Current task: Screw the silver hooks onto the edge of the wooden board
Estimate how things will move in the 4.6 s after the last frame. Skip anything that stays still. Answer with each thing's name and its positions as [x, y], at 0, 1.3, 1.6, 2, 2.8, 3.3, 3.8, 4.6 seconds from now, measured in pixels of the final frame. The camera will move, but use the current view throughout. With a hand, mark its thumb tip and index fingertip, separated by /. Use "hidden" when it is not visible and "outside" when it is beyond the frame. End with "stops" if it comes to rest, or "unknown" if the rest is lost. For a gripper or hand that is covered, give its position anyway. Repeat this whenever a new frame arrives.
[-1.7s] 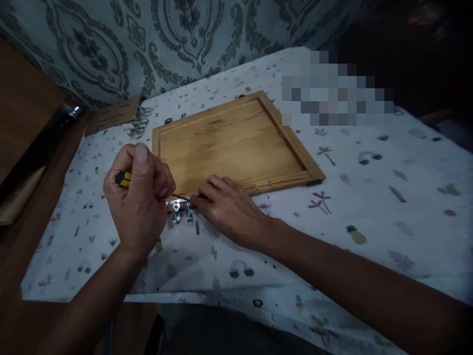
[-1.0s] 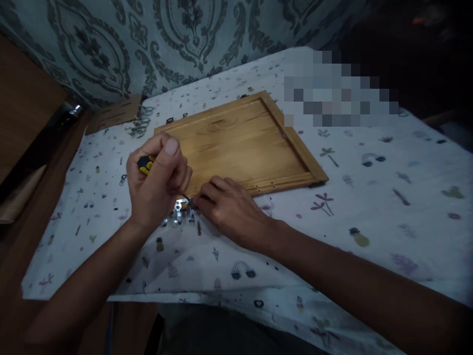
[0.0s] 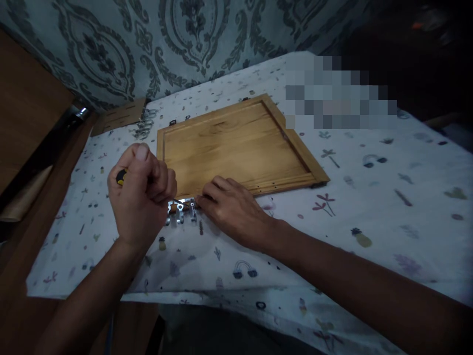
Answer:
yellow and black screwdriver: [145, 185] [160, 192] [157, 194] [164, 179] [150, 180] [154, 186] [167, 176] [159, 179]
left hand: [159, 145]/[153, 180] [150, 149]/[157, 184] [162, 156]/[154, 190] [202, 145]/[167, 191] [152, 131]/[145, 179] [156, 146]/[153, 187] [203, 141]/[169, 184] [189, 152]/[165, 190]

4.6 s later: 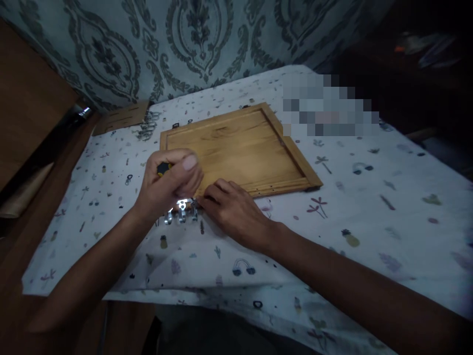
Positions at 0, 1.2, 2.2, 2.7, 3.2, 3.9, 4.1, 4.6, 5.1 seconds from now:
yellow and black screwdriver: [171, 177] [205, 175] [223, 178] [214, 159] [191, 163] [188, 170] [179, 167] [155, 168] [159, 170]
left hand: [201, 154]/[175, 188] [198, 234]/[196, 182] [197, 220]/[190, 199] [198, 221]/[190, 200] [199, 220]/[190, 200] [199, 219]/[190, 200] [198, 219]/[191, 201] [199, 220]/[191, 200] [198, 219]/[189, 205]
right hand: [205, 206]/[203, 205] [189, 187]/[199, 185] [210, 186]/[215, 183] [199, 173]/[206, 152] [181, 177]/[185, 163] [180, 182]/[181, 167] [167, 184]/[164, 155] [114, 144]/[174, 176] [146, 111]/[168, 179]

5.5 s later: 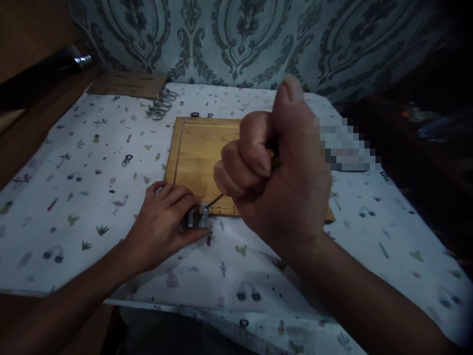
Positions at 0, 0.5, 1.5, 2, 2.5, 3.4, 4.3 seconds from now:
yellow and black screwdriver: [248, 177] [244, 173] hidden hidden [287, 165] [257, 171] [245, 175]
left hand: [209, 230]/[202, 205] [209, 229]/[202, 205] [205, 224]/[203, 208] [203, 221]/[201, 207] [206, 226]/[203, 203] stops

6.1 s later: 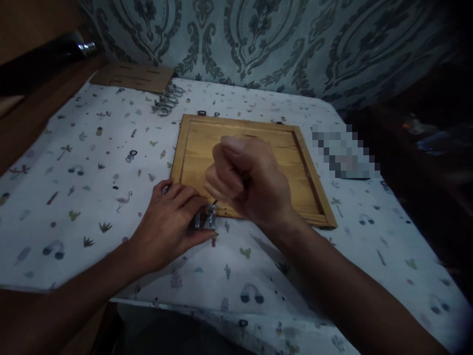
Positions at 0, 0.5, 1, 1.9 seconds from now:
yellow and black screwdriver: [236, 183] [240, 193] stops
right hand: [219, 123]/[247, 190] [237, 138]/[249, 208] [273, 111]/[274, 199] [267, 129]/[241, 207]

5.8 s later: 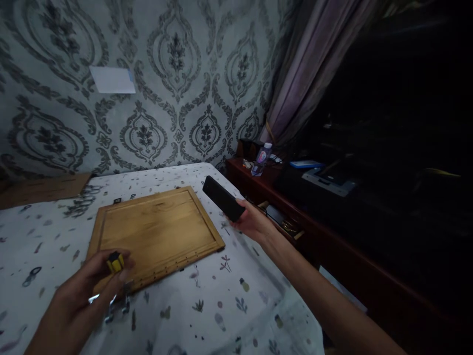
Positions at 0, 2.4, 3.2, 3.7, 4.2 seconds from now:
yellow and black screwdriver: [116, 266] [148, 261] [104, 266] [112, 265] [118, 264]
black smartphone: [223, 198] [228, 214] stops
left hand: [121, 272]/[124, 254] [152, 267]/[154, 236] [115, 267]/[123, 252] unknown
right hand: [231, 200]/[228, 201] [226, 227]/[239, 207] [112, 319]/[123, 312] [112, 324]/[113, 313] [120, 320]/[125, 322]

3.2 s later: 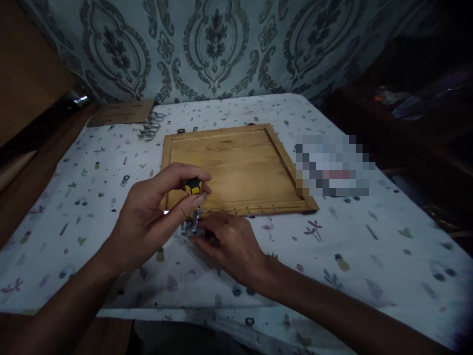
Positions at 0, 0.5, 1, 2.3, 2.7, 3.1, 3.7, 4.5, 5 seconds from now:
yellow and black screwdriver: [194, 191] [198, 192] [200, 193] [214, 191] [214, 191] [214, 191] [213, 194] [212, 179] [179, 191]
right hand: [188, 236]/[196, 234] [189, 241]/[188, 232] [193, 239]/[197, 241] [196, 233]/[198, 240] [196, 234]/[198, 240] [199, 235]/[199, 243] [226, 185]/[214, 184] [227, 170]/[227, 175] [199, 185]/[204, 188]

